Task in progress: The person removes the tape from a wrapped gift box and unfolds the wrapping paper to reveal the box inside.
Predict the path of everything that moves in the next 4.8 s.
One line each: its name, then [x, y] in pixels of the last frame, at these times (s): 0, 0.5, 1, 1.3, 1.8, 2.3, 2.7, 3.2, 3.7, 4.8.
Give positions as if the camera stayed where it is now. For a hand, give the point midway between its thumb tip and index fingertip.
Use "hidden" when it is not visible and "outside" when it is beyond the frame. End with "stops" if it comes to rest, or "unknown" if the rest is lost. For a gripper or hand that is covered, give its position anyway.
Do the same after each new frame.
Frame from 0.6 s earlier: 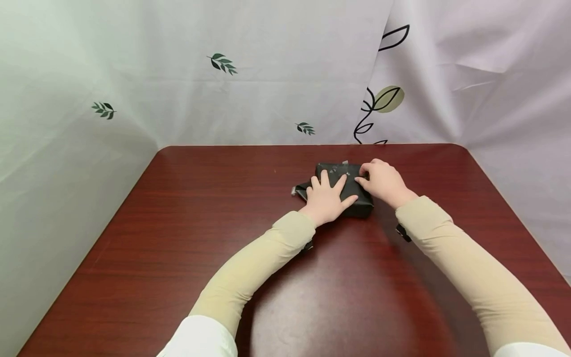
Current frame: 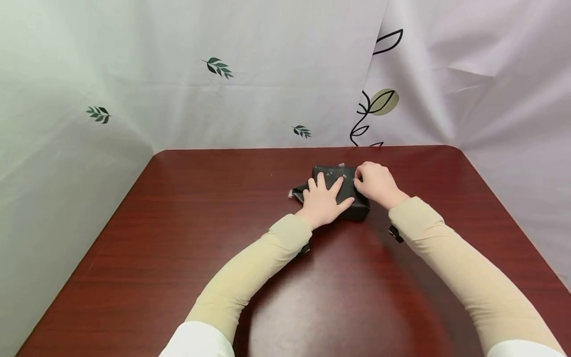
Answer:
piece of clear tape: hidden [361, 180] [367, 181] [369, 181] [379, 183] [391, 191] [389, 198] hidden hidden hidden
left hand: [345, 187] [347, 186] [345, 187] [346, 188] [346, 187] [346, 187] [346, 187] [345, 187] [326, 179] [324, 179]
right hand: [356, 181] [364, 177] [370, 179] [373, 182] [382, 181] [395, 182] [374, 181] [363, 185] [359, 177] [357, 175]

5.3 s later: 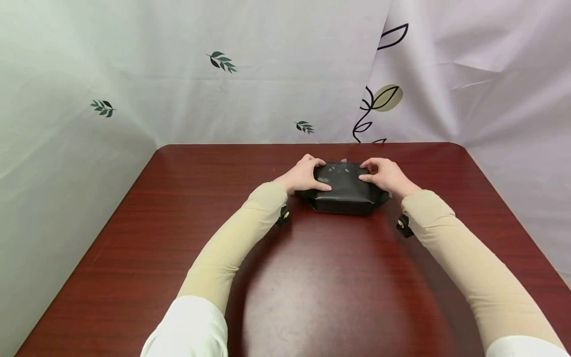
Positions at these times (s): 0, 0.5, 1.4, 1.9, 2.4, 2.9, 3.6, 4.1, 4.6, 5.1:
black wrapping paper: [344, 187] [343, 187] [343, 189] [343, 192] [342, 197] [337, 215] [344, 220] [343, 222] [344, 220] hidden
right hand: [359, 172] [357, 175] [351, 189] [349, 200] [347, 212] [351, 231] [375, 276] [358, 244] [367, 189] unknown

